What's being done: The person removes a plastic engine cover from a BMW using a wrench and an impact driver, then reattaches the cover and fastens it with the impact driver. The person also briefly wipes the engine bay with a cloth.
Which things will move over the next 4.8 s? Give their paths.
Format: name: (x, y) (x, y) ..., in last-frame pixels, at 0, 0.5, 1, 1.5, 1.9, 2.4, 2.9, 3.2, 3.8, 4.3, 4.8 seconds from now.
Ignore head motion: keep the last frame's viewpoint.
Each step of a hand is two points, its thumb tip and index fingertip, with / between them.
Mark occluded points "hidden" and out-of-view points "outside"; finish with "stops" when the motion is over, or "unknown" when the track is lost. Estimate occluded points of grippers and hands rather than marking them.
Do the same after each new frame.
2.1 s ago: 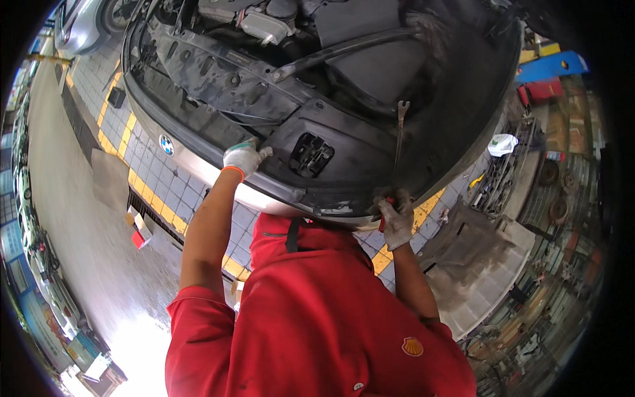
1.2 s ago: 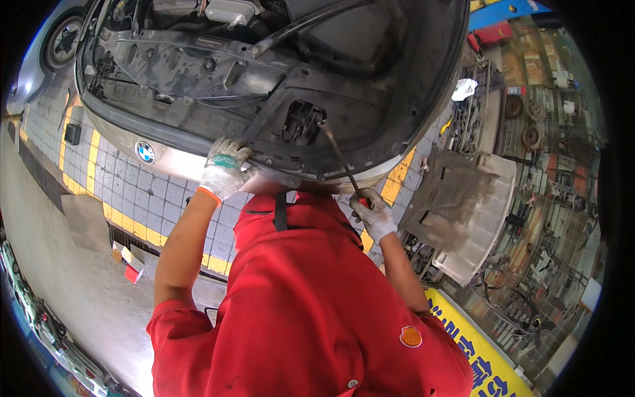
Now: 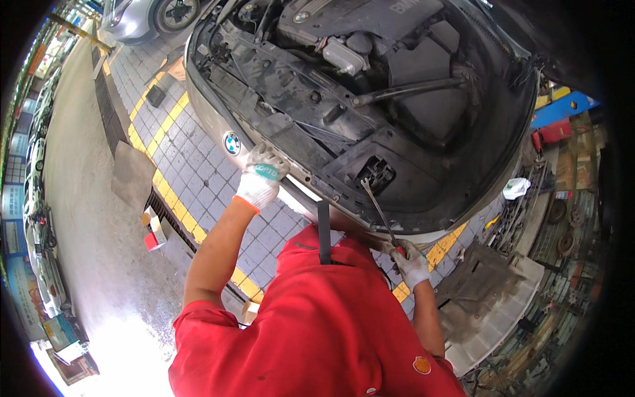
red-handled clip pry tool: (385, 219) (387, 216) (379, 210) (386, 199) (401, 208) (421, 195) (407, 213) (418, 201) (425, 182) (360, 229) (346, 210)
long black rubber seal strip: (243, 139) (255, 137) (170, 15) outside outside outside outside hidden hidden hidden hidden
left hand: (276, 172)/(280, 172) (290, 165)/(289, 170) (168, 8)/(171, 4) outside outside outside (407, 21)/(412, 6) (338, 115)/(337, 102) (333, 163)/(320, 161) (340, 162)/(324, 162) (330, 172)/(325, 163)
right hand: (394, 251)/(399, 241) (394, 248)/(401, 239) (382, 241)/(388, 234) (380, 230)/(389, 226) (393, 239)/(397, 237) (409, 221)/(412, 222) (398, 227)/(400, 228) (406, 218)/(408, 222) (412, 208)/(416, 205) (372, 258)/(377, 246) (367, 233)/(369, 223)

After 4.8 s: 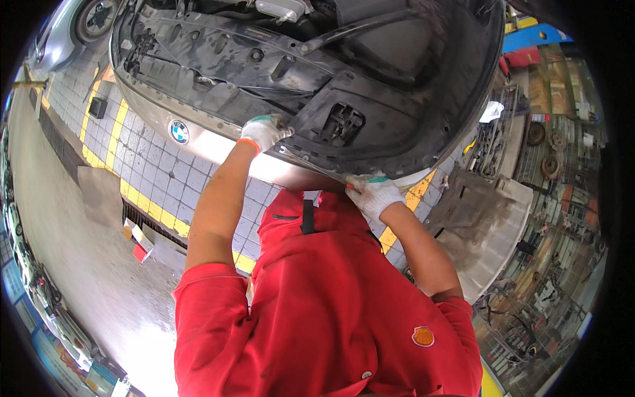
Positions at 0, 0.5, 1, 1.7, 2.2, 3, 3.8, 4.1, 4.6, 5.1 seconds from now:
red-handled clip pry tool: (319, 170) (313, 163) (310, 162) (374, 183) (375, 200) (364, 199) (419, 206) (407, 184) (407, 150) (378, 180)
black plastic cover panel with latch cutout: (382, 131) (382, 131) (382, 131) (382, 131) (382, 131) (384, 137) (398, 138) (392, 136) (374, 131) (379, 136)
left hand: (291, 131)/(283, 122) (275, 151)/(272, 139) (271, 144)/(269, 137) (288, 132)/(271, 138) (286, 125)/(278, 138) (300, 159)/(291, 156) (300, 142)/(289, 125) (300, 145)/(288, 128) (277, 123)/(277, 121) (286, 124)/(276, 118)
right hand: (349, 190)/(348, 178) (350, 180)/(345, 168) (341, 183)/(338, 172) (388, 214)/(390, 201) (393, 227)/(394, 215) (384, 224)/(383, 211) (406, 212)/(399, 217) (404, 177)/(398, 169) (391, 150)/(393, 141) (398, 178)/(392, 172)

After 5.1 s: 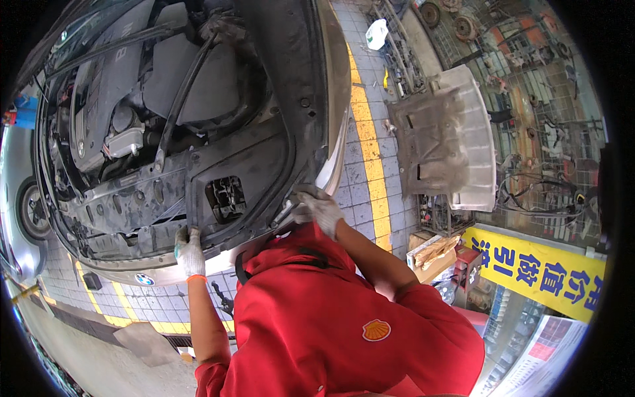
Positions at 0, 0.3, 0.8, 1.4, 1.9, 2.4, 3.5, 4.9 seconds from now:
red-handled clip pry tool: (289, 209) (333, 177) (291, 117) (301, 136) (289, 170) (289, 157) (287, 135) (296, 140)
black plastic cover panel with latch cutout: (260, 177) (263, 179) (265, 175) (262, 176) (250, 168) stops
left hand: (193, 227)/(188, 226) (198, 227)/(197, 225) (204, 221)/(199, 219) (205, 217)/(191, 215) (286, 139)/(290, 136) (290, 126)/(291, 130) (296, 131)/(298, 129) (299, 140)/(296, 134)
right hand: (302, 195)/(297, 192) (319, 185)/(316, 179) (292, 133)/(305, 129) (298, 151)/(301, 144) (287, 184)/(289, 168) (292, 171)/(299, 155) (292, 153)/(307, 143) (317, 164)/(320, 153)

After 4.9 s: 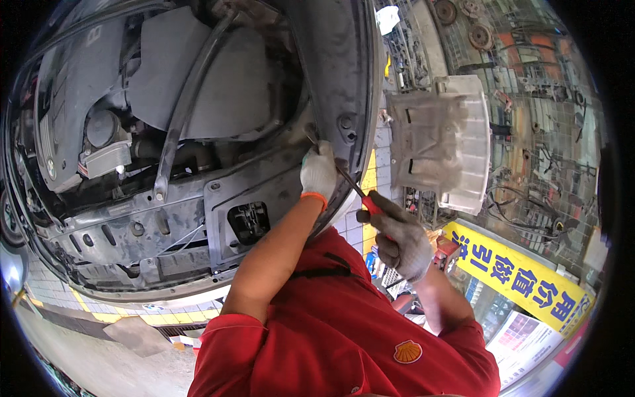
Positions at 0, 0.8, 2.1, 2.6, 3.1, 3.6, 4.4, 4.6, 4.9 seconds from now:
red-handled clip pry tool: (349, 182) (341, 179) (357, 190) (356, 190) (335, 173) (336, 188) (371, 125) (366, 119) (365, 128)
black plastic cover panel with latch cutout: (280, 194) (280, 194) (283, 186) (289, 175) (284, 188) (292, 187) (294, 191) (291, 192) (285, 182)
left hand: (327, 156)/(323, 147) (315, 150)/(313, 134) (271, 134)/(270, 123) (278, 127)/(278, 124) (282, 131)/(282, 130) (287, 135)/(286, 135) (284, 137)/(278, 125) (277, 136)/(273, 128) (273, 134)/(271, 137)
right hand: (378, 221)/(372, 198) (362, 210)/(357, 194) (383, 228)/(369, 207) (372, 213)/(360, 196) (338, 194)/(340, 180) (344, 232)/(345, 212) (398, 170)/(379, 155) (401, 161)/(381, 146) (408, 158)/(392, 137)

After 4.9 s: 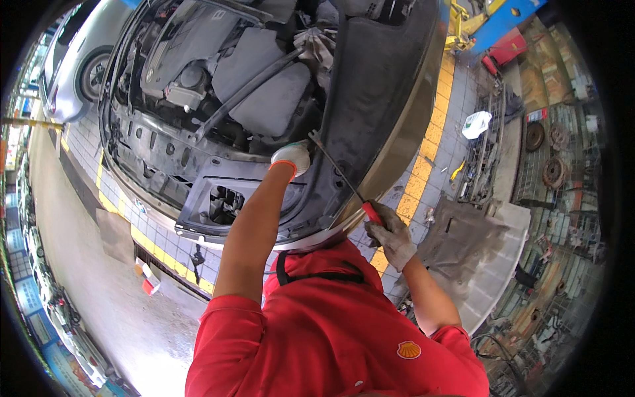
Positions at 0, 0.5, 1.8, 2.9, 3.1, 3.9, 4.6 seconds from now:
red-handled clip pry tool: (346, 180) (356, 162) (334, 94) (322, 104) (317, 107) stops
black plastic cover panel with latch cutout: (288, 201) (256, 193) (262, 194) (261, 199) stops
left hand: (301, 160)/(299, 162) (314, 157)/(317, 148) (320, 153)/(313, 158) (311, 152)/(308, 152) (311, 152)/(308, 153) (313, 154)/(309, 153) (312, 159)/(308, 152)
right hand: (370, 225)/(371, 203) (370, 215)/(379, 192) (336, 81)/(332, 82) (331, 90)/(326, 81) (324, 91)/(324, 81) stops

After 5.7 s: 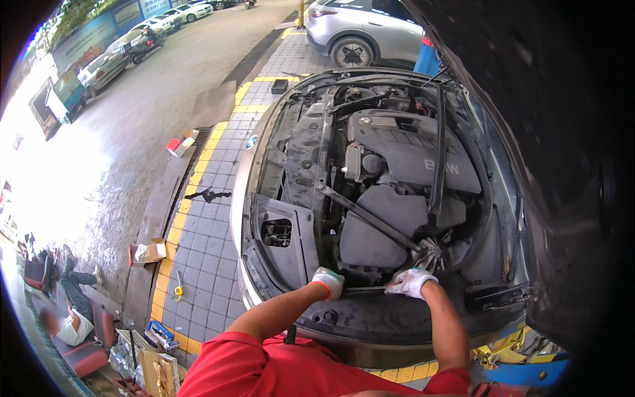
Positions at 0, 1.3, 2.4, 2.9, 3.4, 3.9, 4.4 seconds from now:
red-handled clip pry tool: (373, 289) (392, 294) (327, 308) (387, 298) (400, 287) (419, 286) hidden
left hand: (332, 292)/(335, 284) (345, 266)/(347, 266) (325, 324)/(339, 326) (377, 315)/(383, 306) (381, 298)/(397, 295) (375, 289)/(395, 287) (292, 260)/(299, 255)
right hand: (388, 291)/(397, 287) (397, 326)/(398, 325) (323, 332)/(333, 320) (371, 326)/(376, 317) (391, 309)/(392, 303) (403, 305)/(405, 301) (496, 235)/(501, 228)

